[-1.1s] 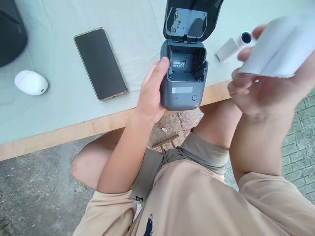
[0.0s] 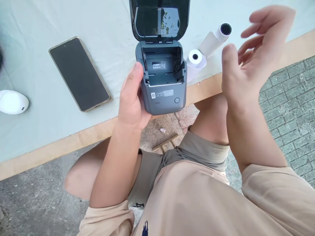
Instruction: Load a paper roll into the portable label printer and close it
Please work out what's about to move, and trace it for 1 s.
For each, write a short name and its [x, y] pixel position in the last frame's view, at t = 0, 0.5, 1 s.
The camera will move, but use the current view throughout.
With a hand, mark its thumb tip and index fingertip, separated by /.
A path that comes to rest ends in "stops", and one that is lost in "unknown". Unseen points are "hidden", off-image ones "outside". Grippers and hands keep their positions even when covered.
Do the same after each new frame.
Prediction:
thin white paper roll with wide black core: [217, 39] [249, 16] hidden
left hand: [139, 57]/[162, 59] [137, 59]/[162, 57] [140, 60]/[154, 62]
right hand: [218, 54]/[232, 20] [254, 15]/[245, 4] unknown

